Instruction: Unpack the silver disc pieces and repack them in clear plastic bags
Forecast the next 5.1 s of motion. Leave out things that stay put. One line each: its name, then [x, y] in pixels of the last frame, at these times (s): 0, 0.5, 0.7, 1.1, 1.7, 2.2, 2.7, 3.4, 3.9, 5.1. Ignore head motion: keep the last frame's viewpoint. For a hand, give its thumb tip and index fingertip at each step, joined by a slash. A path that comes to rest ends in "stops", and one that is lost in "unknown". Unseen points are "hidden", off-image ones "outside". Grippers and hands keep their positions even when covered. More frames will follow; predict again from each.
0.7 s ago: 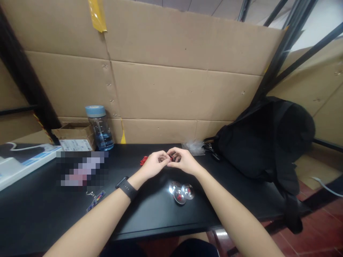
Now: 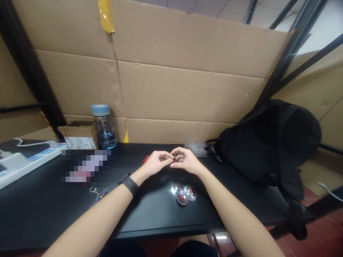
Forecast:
silver metal disc: [175, 158] [194, 155] [192, 161] [192, 165] [191, 167] [194, 169] hidden hidden hidden hidden
silver metal disc: [190, 192] [190, 192] [190, 192] [190, 192] [192, 194] [185, 181] [176, 164] [174, 154] [193, 162] [191, 166]
small red pin: [159, 157] [150, 156] hidden hidden hidden hidden hidden hidden hidden hidden
small red pin: [190, 192] [190, 192] [190, 192] [190, 192] [190, 192] [190, 192] [190, 192] [190, 192] [175, 173] hidden
left hand: [174, 161]/[175, 159] [151, 156]/[151, 156] [149, 156]/[150, 156] [159, 159]/[161, 156] [191, 196]/[197, 195] [187, 176]/[186, 178] [176, 162]/[177, 164] [173, 161]/[173, 159] [174, 170]/[173, 173] [170, 183]/[177, 175]
right hand: [171, 168]/[171, 156] [190, 163]/[190, 154] [192, 169]/[190, 160] [192, 175]/[189, 164] [192, 177]/[187, 164] [186, 167]/[185, 163] [176, 173]/[178, 165] [176, 160]/[180, 156] [195, 170]/[190, 159] [193, 171]/[188, 159]

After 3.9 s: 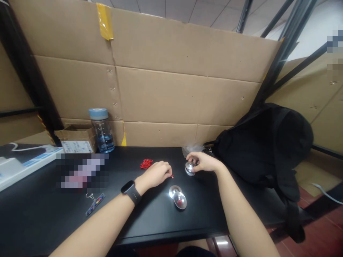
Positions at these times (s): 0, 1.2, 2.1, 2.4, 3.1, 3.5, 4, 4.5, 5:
silver metal disc: [180, 201] [180, 201] [171, 161] [172, 160] [175, 157] [190, 169] stops
silver metal disc: [175, 191] [175, 191] [175, 191] [175, 191] [175, 191] [175, 191] [175, 191] [173, 192] [193, 164]
small red pin: [180, 202] [180, 202] [168, 159] [169, 158] [161, 156] [147, 161] hidden hidden hidden
left hand: [171, 173]/[170, 176] [167, 186]/[174, 178] [170, 161]/[169, 159] [170, 159]/[172, 158] [158, 159]/[160, 155] [145, 161]/[147, 161] [148, 158]/[151, 158] [150, 157]/[153, 158] [142, 149]/[143, 149]
right hand: [192, 172]/[187, 161] [191, 173]/[185, 161] [170, 169]/[166, 157] [170, 167]/[167, 154] [173, 164]/[170, 153] [192, 174]/[187, 162] [192, 176]/[186, 164] [176, 203]/[168, 191] [191, 166]/[188, 160]

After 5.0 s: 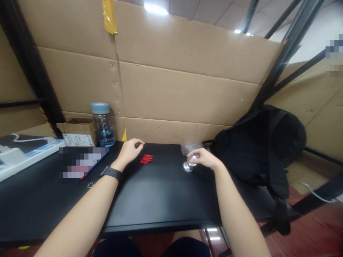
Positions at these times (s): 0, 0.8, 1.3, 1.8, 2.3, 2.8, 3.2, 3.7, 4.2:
silver metal disc: [192, 161] [189, 170] [189, 170] [189, 170] [189, 170] [189, 170] [189, 170] [187, 168] [176, 157]
stack of silver discs: [188, 168] [188, 168] [188, 168] [188, 168] [188, 168] [188, 168] [188, 168] [186, 169] [175, 160]
left hand: [143, 145]/[144, 145] [139, 172]/[136, 164] [140, 177]/[136, 165] [140, 177]/[136, 165] [139, 174]/[133, 162] [139, 171]/[131, 160] [139, 169]/[132, 159] [138, 153]/[139, 149] [144, 147]/[145, 149]
right hand: [190, 162]/[187, 157] [188, 176]/[196, 168] unknown

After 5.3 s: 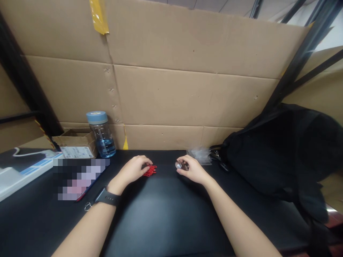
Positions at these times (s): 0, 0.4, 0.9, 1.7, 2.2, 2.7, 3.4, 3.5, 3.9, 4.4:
silver metal disc: [180, 165] [178, 162] [170, 165] [175, 161] [176, 160] [171, 166] [169, 167] [169, 168] [171, 169] [168, 174]
small red pin: hidden [152, 165] [163, 161] [166, 181] [167, 196] [167, 167] [165, 167] [166, 169] [170, 170] [171, 172]
left hand: [148, 167]/[153, 166] [150, 165]/[153, 164] [162, 160]/[163, 163] [169, 194]/[175, 191] [167, 197]/[169, 195] [168, 168]/[169, 165] [167, 168]/[169, 169] [166, 168]/[168, 168] [169, 168]/[169, 168] [171, 176]/[172, 173]
right hand: [179, 171]/[178, 162] [178, 168]/[176, 158] [169, 172]/[170, 158] [174, 168]/[175, 156] [175, 167]/[175, 157] [169, 175]/[170, 160] [167, 177]/[170, 162] [167, 177]/[171, 165] [172, 166]/[172, 172] [173, 170]/[172, 173]

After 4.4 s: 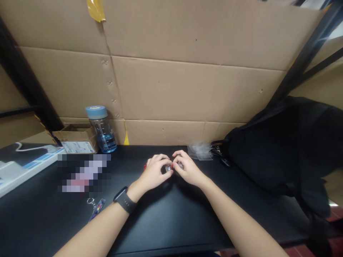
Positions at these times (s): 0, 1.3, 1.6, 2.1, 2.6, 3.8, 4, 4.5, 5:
silver metal disc: [182, 165] [182, 165] [182, 165] [182, 165] [183, 164] [182, 161] [178, 158] [173, 158] [171, 160]
silver metal disc: [169, 168] [175, 184] [172, 183] stops
small red pin: [172, 167] [175, 179] stops
small red pin: hidden hidden hidden hidden hidden [156, 162] [161, 159] [169, 157] [167, 159]
small clear plastic bag: hidden [200, 144] [182, 150] [170, 154] [167, 150] stops
left hand: [172, 171]/[173, 168] [177, 180]/[176, 182] [175, 176]/[175, 175] [164, 159]/[166, 161] [150, 156]/[151, 155] [155, 162]/[155, 163] [161, 160]/[161, 162] [168, 158]/[169, 158] [169, 160]/[168, 157]
right hand: [174, 165]/[173, 167] [203, 149]/[200, 148] [186, 158]/[183, 158] [178, 166]/[175, 159] [182, 169]/[179, 160] [181, 166]/[179, 156] [177, 165]/[176, 153] [173, 169]/[175, 152] [172, 172]/[173, 154]

